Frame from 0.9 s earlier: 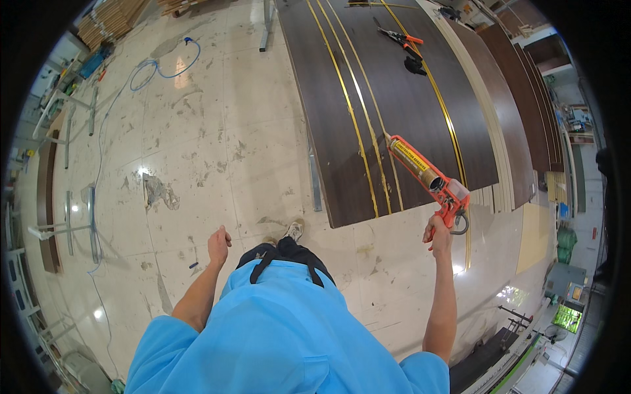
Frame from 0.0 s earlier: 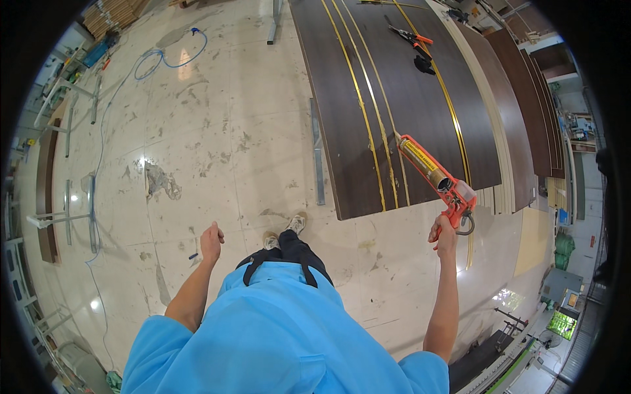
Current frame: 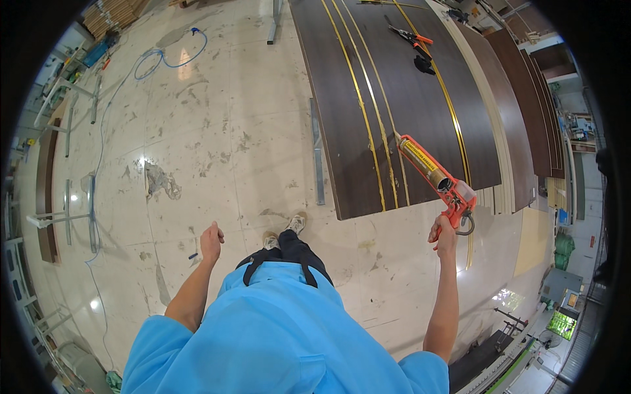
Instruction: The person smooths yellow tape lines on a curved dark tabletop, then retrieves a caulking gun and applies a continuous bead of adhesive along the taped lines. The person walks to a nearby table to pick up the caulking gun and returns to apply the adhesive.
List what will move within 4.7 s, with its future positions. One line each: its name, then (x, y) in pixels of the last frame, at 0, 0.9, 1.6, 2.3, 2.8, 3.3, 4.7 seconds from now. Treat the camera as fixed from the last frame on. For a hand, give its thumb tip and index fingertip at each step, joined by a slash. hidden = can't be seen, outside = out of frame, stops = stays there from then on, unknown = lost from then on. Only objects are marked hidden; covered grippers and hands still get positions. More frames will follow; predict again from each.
orange caulking gun: (440, 179) (441, 187) (442, 193) (444, 200) (445, 206) (445, 212) (447, 225)
left hand: (213, 222)/(221, 238) (218, 226)/(226, 242) (220, 228)/(227, 243) (220, 230)/(228, 245) (221, 231)/(229, 245) stops
right hand: (440, 217)/(439, 225) (441, 225)/(440, 231) (442, 231)/(441, 239) (442, 237)/(441, 243) (442, 243)/(441, 249) (442, 249)/(441, 256) (443, 260)/(441, 268)

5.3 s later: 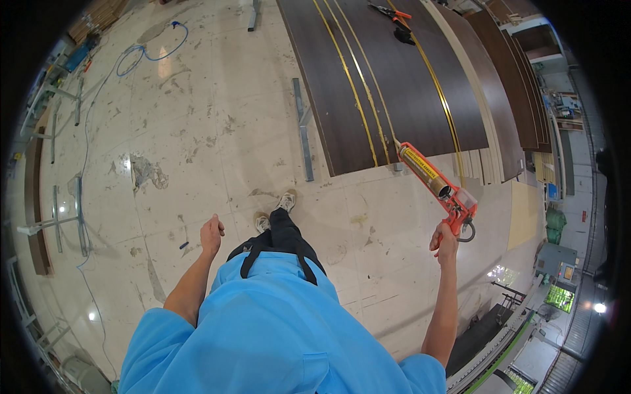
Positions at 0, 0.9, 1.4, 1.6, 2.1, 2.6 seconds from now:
orange caulking gun: (441, 187) (443, 196) (443, 201) (444, 203) stops
left hand: (214, 214)/(222, 230) (217, 219)/(224, 234) (229, 220)/(235, 235) (231, 222)/(237, 237) stops
right hand: (441, 224)/(440, 232) (441, 232)/(440, 239) (442, 238)/(442, 245) (443, 240)/(442, 247) (444, 242)/(444, 249) (445, 243)/(444, 251)

